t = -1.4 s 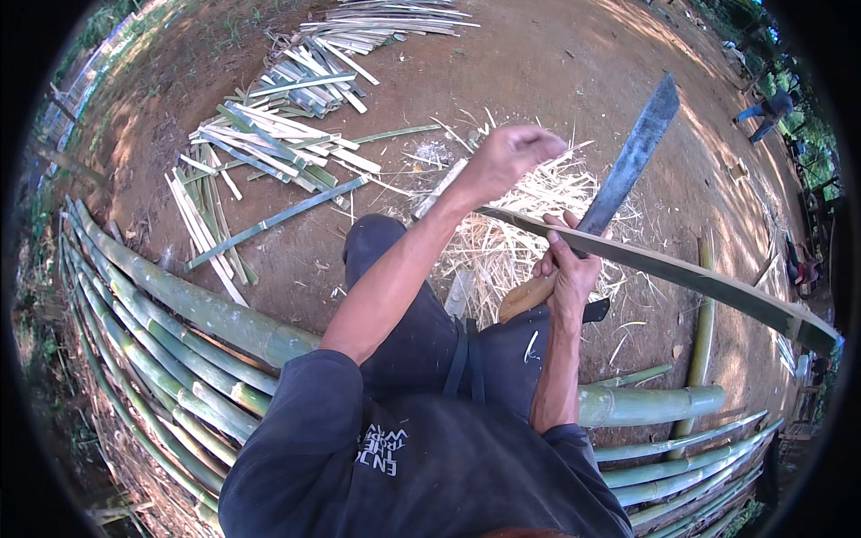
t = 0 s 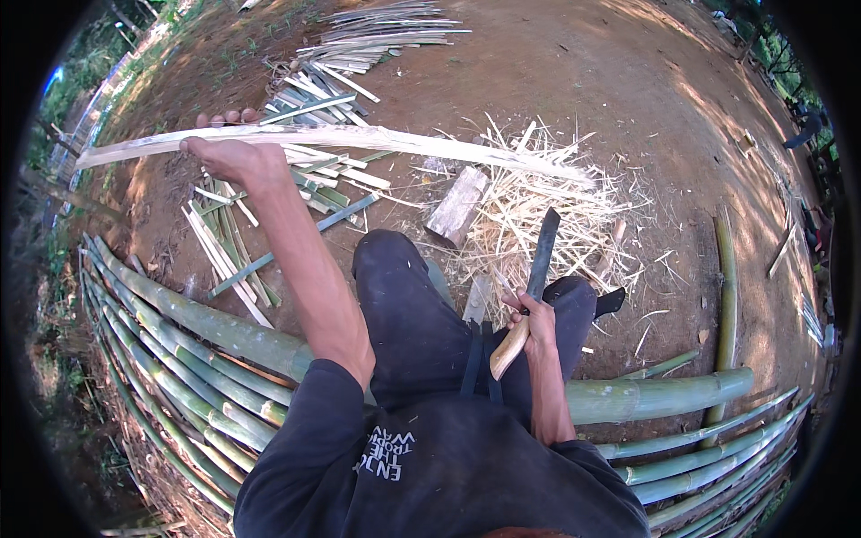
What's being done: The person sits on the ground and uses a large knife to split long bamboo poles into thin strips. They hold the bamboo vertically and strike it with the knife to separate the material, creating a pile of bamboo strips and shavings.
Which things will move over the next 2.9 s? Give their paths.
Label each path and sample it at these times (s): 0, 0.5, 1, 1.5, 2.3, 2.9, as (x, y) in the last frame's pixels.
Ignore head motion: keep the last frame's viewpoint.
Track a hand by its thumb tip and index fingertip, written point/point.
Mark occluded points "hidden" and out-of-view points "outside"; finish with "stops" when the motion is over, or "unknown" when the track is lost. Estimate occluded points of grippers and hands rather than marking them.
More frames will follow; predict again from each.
machete with wooden handle: (537, 280) (530, 301) (499, 302) (493, 256) (415, 137) (429, 155)
long split bamboo slat: (330, 137) (296, 93) (374, 65) (350, 52) (362, 51) (368, 42)
left hand: (183, 148)/(210, 117) (242, 89)/(276, 51) (345, 36)/(336, 18) outside outside unknown
right hand: (523, 291)/(520, 290) (513, 329)/(515, 321) (491, 343)/(492, 341) (494, 311)/(492, 309) (446, 225)/(444, 213) (454, 242)/(468, 228)

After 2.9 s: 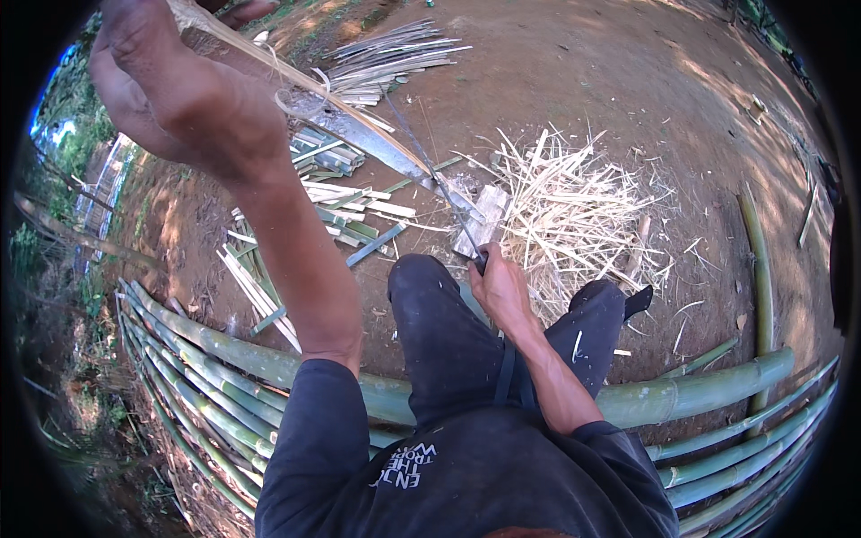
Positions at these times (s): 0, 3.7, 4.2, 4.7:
machete with wooden handle: (440, 186) (479, 219) (477, 213) (502, 234)
right hand: (473, 266)/(486, 250) (508, 268)/(510, 270) (502, 267)/(504, 265) (507, 269)/(512, 274)

